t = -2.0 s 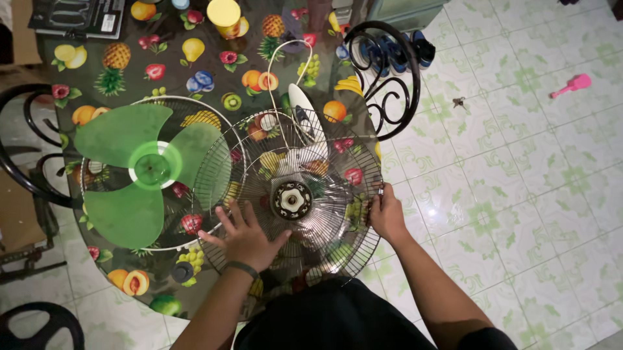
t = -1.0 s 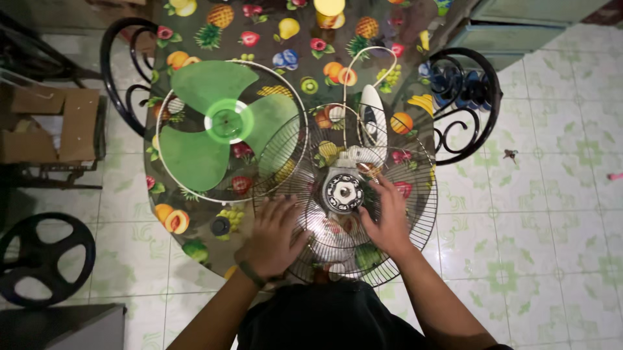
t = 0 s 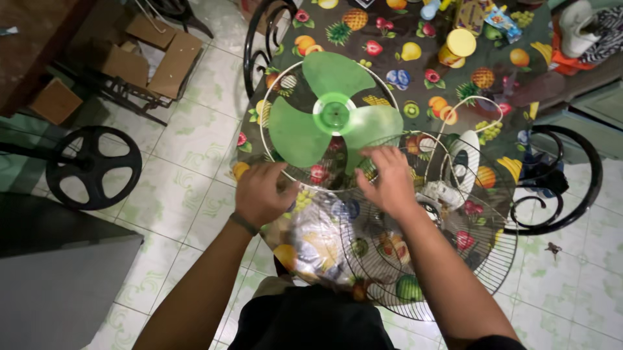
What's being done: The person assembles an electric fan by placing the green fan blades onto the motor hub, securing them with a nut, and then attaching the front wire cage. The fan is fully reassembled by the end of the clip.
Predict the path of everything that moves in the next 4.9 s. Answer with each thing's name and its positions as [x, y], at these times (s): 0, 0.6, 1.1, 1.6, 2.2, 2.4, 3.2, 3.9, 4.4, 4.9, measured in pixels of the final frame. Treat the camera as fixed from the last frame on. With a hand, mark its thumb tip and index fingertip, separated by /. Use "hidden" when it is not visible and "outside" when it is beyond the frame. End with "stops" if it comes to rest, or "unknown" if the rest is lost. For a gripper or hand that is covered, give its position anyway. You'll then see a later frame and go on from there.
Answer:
green three-blade fan propeller: [335, 114] [331, 115] [332, 118] [324, 108] [335, 99] [363, 124] [437, 227] [434, 241] [477, 235] [473, 222]
left hand: [297, 184]/[285, 164] [299, 159]/[288, 141] [303, 158]/[294, 140] [291, 147]/[275, 116] [317, 143]/[294, 93] [341, 166]/[323, 106] [428, 257]/[433, 203] [433, 263]/[430, 220] [426, 194]/[427, 166] [396, 171]/[393, 150]
right hand: [359, 171]/[363, 153] [340, 141]/[338, 115] [337, 132]/[324, 103] [323, 121]/[313, 84] [335, 123]/[324, 67] [362, 148]/[359, 94] [431, 247]/[486, 210] [430, 259]/[470, 230] [467, 251]/[512, 231] [480, 242]/[502, 222]

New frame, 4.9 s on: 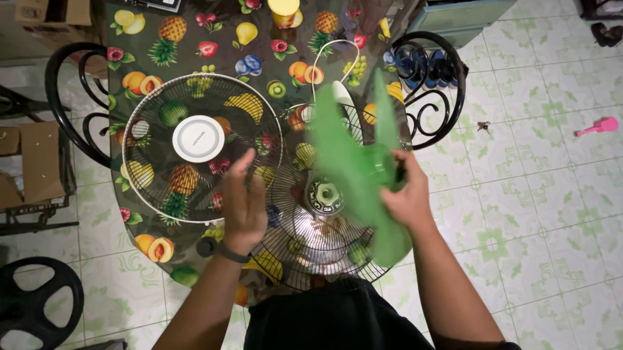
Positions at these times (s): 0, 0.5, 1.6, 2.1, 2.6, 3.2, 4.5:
green three-blade fan propeller: [375, 165] [425, 160] [394, 178] [380, 182] [374, 184] [338, 198] [326, 199]
left hand: [257, 178]/[251, 154] [279, 182]/[276, 161] [280, 182]/[276, 163] [333, 204]/[327, 194] [331, 200]/[330, 186] [319, 204]/[320, 194] [323, 221]/[308, 183]
right hand: [382, 185]/[392, 156] [454, 174]/[416, 150] [405, 193]/[400, 170] [381, 200]/[390, 175] [368, 206]/[391, 172] [335, 221]/[353, 182] [320, 222]/[337, 184]

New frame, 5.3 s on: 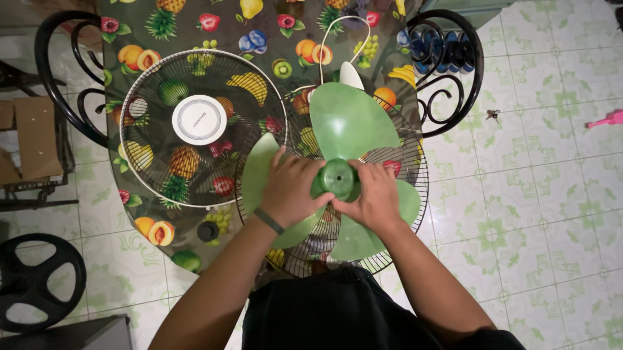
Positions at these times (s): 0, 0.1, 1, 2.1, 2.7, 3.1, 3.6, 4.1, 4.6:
left hand: [331, 197]/[324, 163] [330, 197]/[323, 163] [336, 198]/[328, 162] [332, 201]/[319, 172] [341, 204]/[316, 186] [320, 202]/[306, 178] [325, 206]/[315, 174] [331, 197]/[320, 164] [342, 190]/[323, 162]
right hand: [333, 199]/[350, 163] [332, 200]/[349, 164] [338, 200]/[356, 162] [339, 204]/[345, 162] [350, 202]/[331, 161] [338, 205]/[343, 162] [333, 201]/[353, 167] [357, 192]/[351, 181] [345, 215]/[346, 197]

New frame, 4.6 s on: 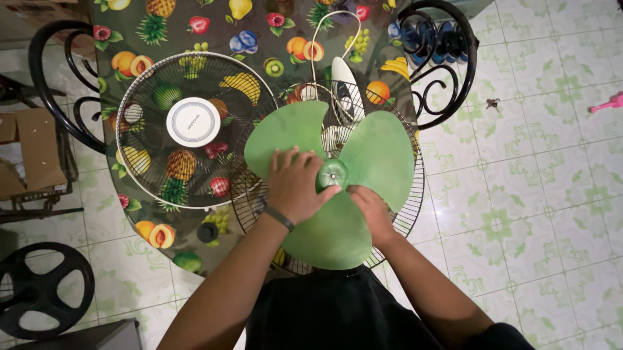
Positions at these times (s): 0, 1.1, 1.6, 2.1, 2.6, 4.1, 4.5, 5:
green three-blade fan propeller: [332, 176] [334, 177] [335, 175] [335, 174] [335, 176] [326, 177] [335, 175] [422, 162]
left hand: [339, 188]/[319, 162] [339, 197]/[324, 160] [338, 195]/[328, 158] [340, 193]/[323, 161] [340, 197]/[323, 163] [277, 188]/[278, 185] [275, 185]/[273, 196] [313, 200]/[308, 185]
right hand: [345, 214]/[345, 196] [336, 223]/[335, 205] [336, 222]/[334, 201] [342, 225]/[336, 197] [364, 222]/[356, 207] [317, 196]/[332, 158] [324, 193]/[335, 155] [430, 180]/[429, 136]

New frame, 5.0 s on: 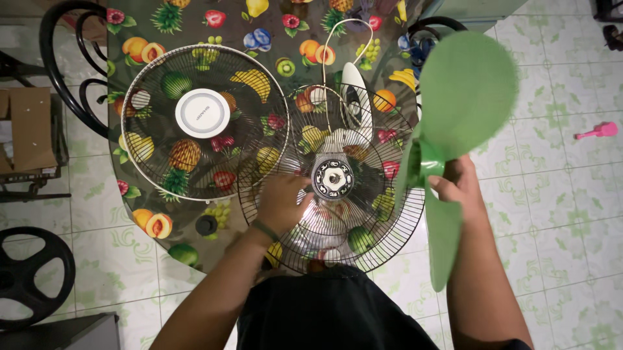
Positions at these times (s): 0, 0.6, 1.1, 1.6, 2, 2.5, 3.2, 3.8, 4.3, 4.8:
green three-blade fan propeller: [425, 163] [415, 174] [441, 171] [414, 167] [362, 175] [341, 182] [334, 177] [332, 178] [330, 173] [330, 178]
left hand: [314, 196]/[311, 180] [338, 185]/[334, 180] [333, 182]/[333, 179] [333, 179]/[329, 177] [331, 187]/[331, 177] [328, 187]/[333, 172] [286, 161]/[288, 156] [309, 181]/[309, 178] [313, 180]/[315, 173] [332, 192]/[324, 159]
right hand: [433, 181]/[434, 139] [424, 193]/[416, 148] [449, 185]/[443, 147] [413, 175]/[418, 144] [347, 188]/[374, 150] [324, 195]/[352, 161] [315, 190]/[344, 159] [314, 189]/[343, 160] [314, 182]/[340, 155] [332, 198]/[337, 156]

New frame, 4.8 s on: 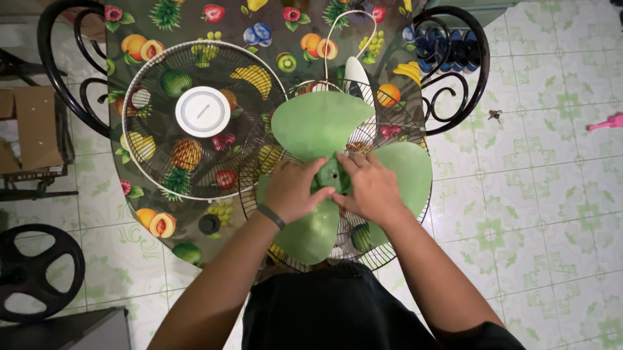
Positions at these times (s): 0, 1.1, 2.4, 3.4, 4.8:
green three-blade fan propeller: [333, 176] [346, 173] [346, 176] [350, 177] [343, 178]
left hand: [335, 191]/[327, 156] [349, 196]/[345, 150] [350, 199]/[340, 154] [354, 200]/[348, 154] [348, 200]/[339, 157]
right hand: [335, 197]/[340, 154] [353, 196]/[357, 151] [357, 197]/[354, 155] [361, 197]/[360, 155] [354, 197]/[351, 158]

